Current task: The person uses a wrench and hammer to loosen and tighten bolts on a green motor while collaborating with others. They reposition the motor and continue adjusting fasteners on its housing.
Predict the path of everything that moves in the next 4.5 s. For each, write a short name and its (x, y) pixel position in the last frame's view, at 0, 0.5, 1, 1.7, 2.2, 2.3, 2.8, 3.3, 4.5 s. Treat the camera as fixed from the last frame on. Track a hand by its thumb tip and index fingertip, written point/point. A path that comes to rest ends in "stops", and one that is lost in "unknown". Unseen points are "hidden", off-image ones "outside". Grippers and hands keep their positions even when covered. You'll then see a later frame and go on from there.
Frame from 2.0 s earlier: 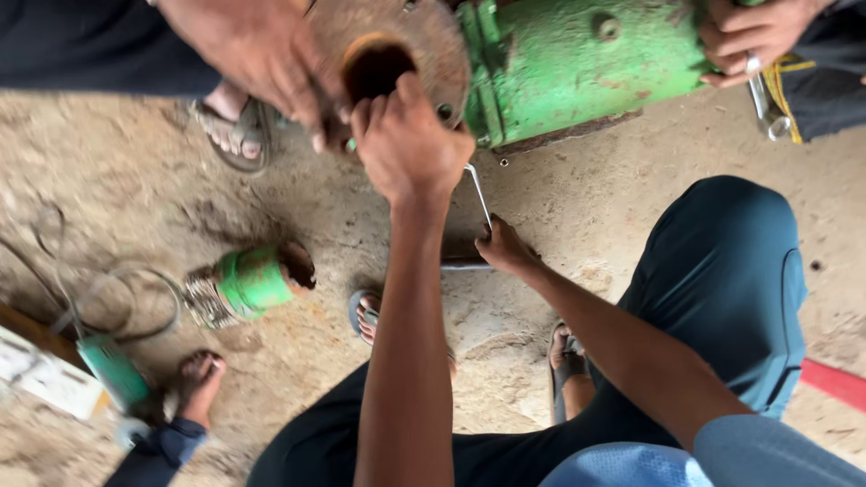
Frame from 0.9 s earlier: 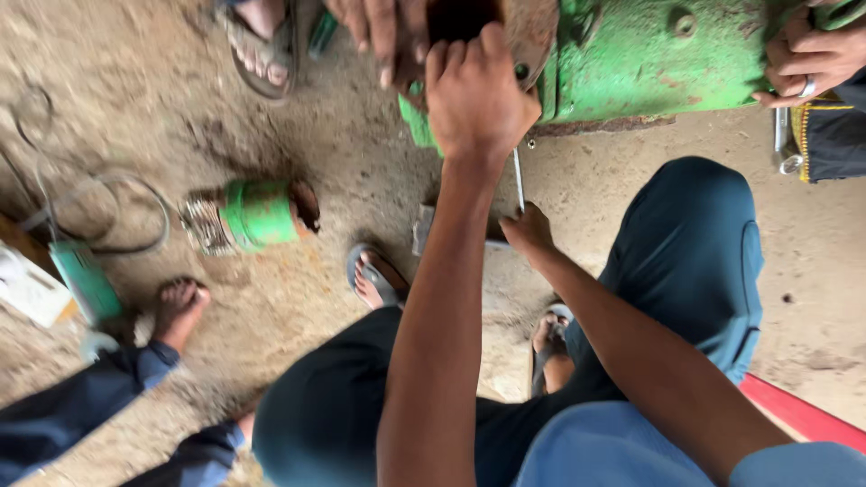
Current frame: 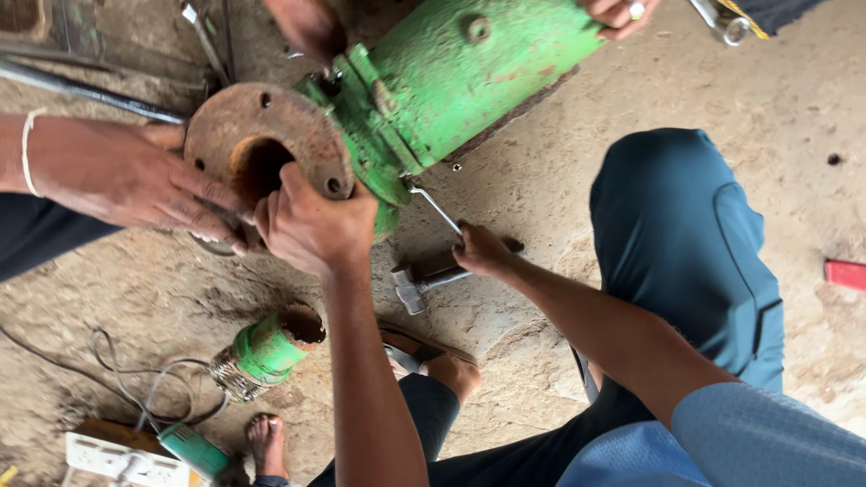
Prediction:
silver ring wrench: (438, 211) (434, 217) (434, 220) (451, 246) outside outside outside outside outside
green motor with rusty flange: (419, 97) (415, 95) (407, 96) (401, 95) (408, 100) (416, 97) (412, 43) (398, 55) (402, 31)
left hand: (341, 156)/(306, 180) (327, 162)/(300, 183) (326, 178)/(290, 180) (315, 177)/(287, 188) (316, 172)/(285, 184) (316, 173)/(283, 184) (321, 168)/(285, 181) (322, 174)/(282, 173) (347, 205)/(308, 187)
right hand: (441, 247)/(441, 227) (443, 266)/(448, 247) (445, 262)/(451, 251) (471, 279)/(473, 268) outside outside outside outside outside

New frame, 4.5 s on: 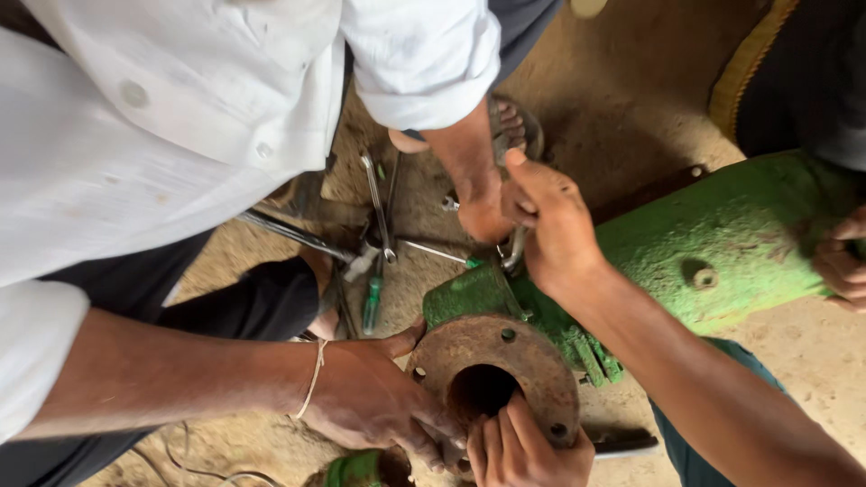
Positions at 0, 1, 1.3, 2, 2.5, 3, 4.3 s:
silver ring wrench: (517, 241) (527, 220) (522, 246) hidden hidden hidden hidden
green motor with rusty flange: (639, 271) (657, 297) (675, 291) (652, 303) (654, 303) (652, 304) (638, 362)
left hand: (546, 419)/(511, 393) (560, 390)/(523, 404) (572, 398)/(530, 413) (560, 395)/(523, 404) (554, 407)/(528, 412) (561, 404)/(530, 409) (572, 438)/(550, 420)
right hand: (514, 157)/(543, 208) (503, 150)/(523, 208) (502, 96)/(498, 139) (443, 142)/(432, 163) (447, 136)/(446, 168) (438, 144)/(438, 178) unknown

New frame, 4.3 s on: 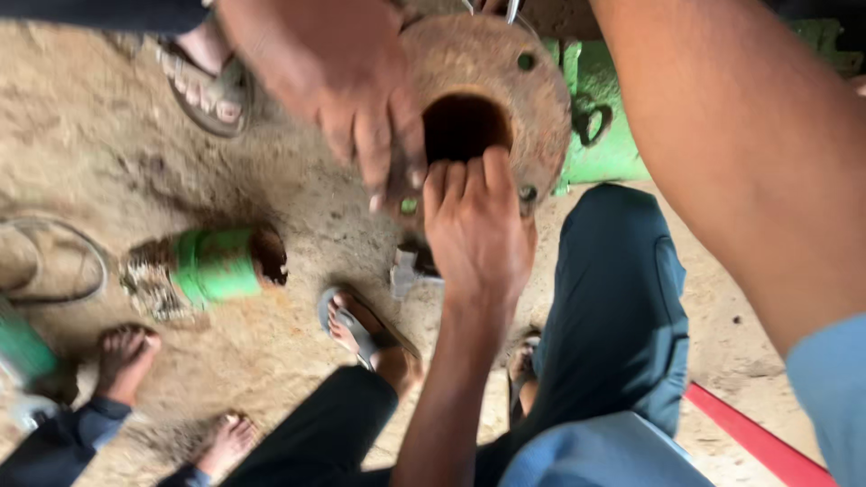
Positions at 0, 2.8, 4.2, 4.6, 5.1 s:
silver ring wrench: hidden outside (562, 160) (543, 64) outside
green motor with rusty flange: (622, 122) (584, 91) (571, 107) (564, 98) (570, 94)
left hand: (505, 201)/(501, 169) (488, 152)/(484, 121) (455, 148)/(429, 134) (435, 144)/(413, 144) (450, 139)/(414, 140)

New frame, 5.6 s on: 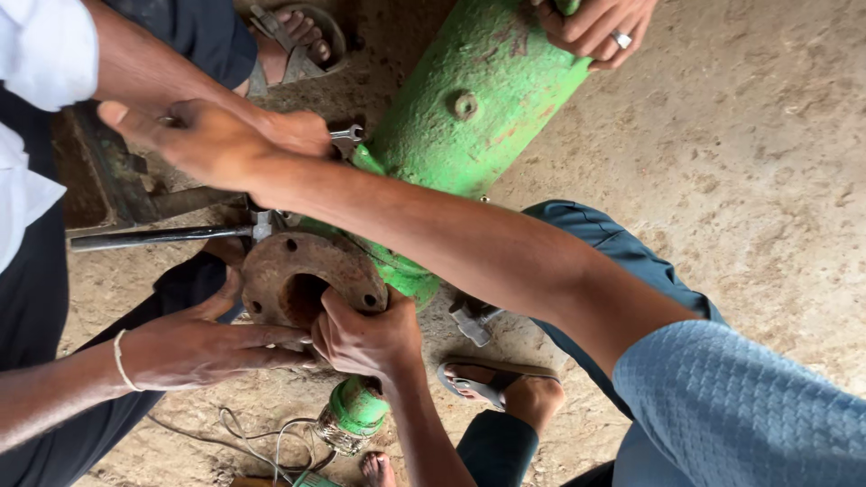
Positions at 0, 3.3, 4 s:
silver ring wrench: (173, 122) (331, 153) hidden
green motor with rusty flange: (426, 149) (444, 183) (443, 123)
left hand: (375, 267)/(350, 284) (386, 262)/(372, 286) (374, 260)/(357, 286)
right hand: (111, 108)/(186, 158) (209, 109)/(239, 134) (127, 62)/(154, 107)

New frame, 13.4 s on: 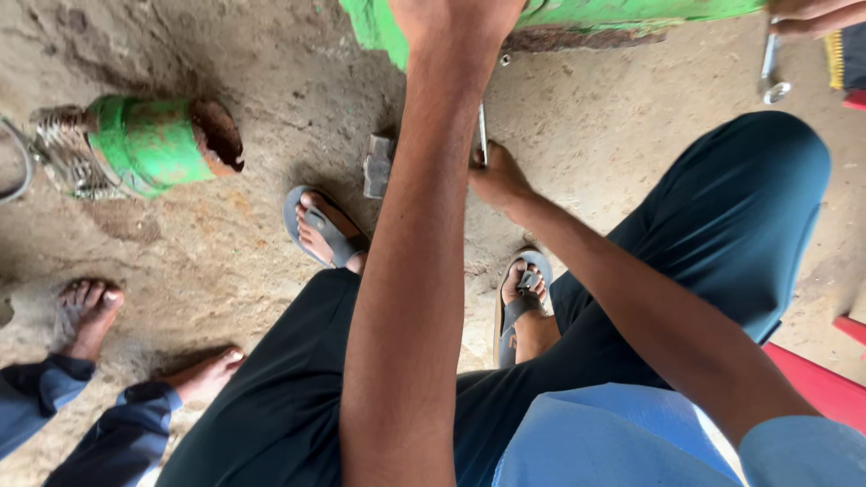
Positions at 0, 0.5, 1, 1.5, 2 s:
silver ring wrench: (483, 135) (485, 135) (488, 136) (490, 136) (488, 106)
right hand: (451, 160)/(468, 165) (462, 157)/(465, 167) (481, 147)/(481, 161) (467, 155)/(470, 180) (474, 140)/(485, 162)

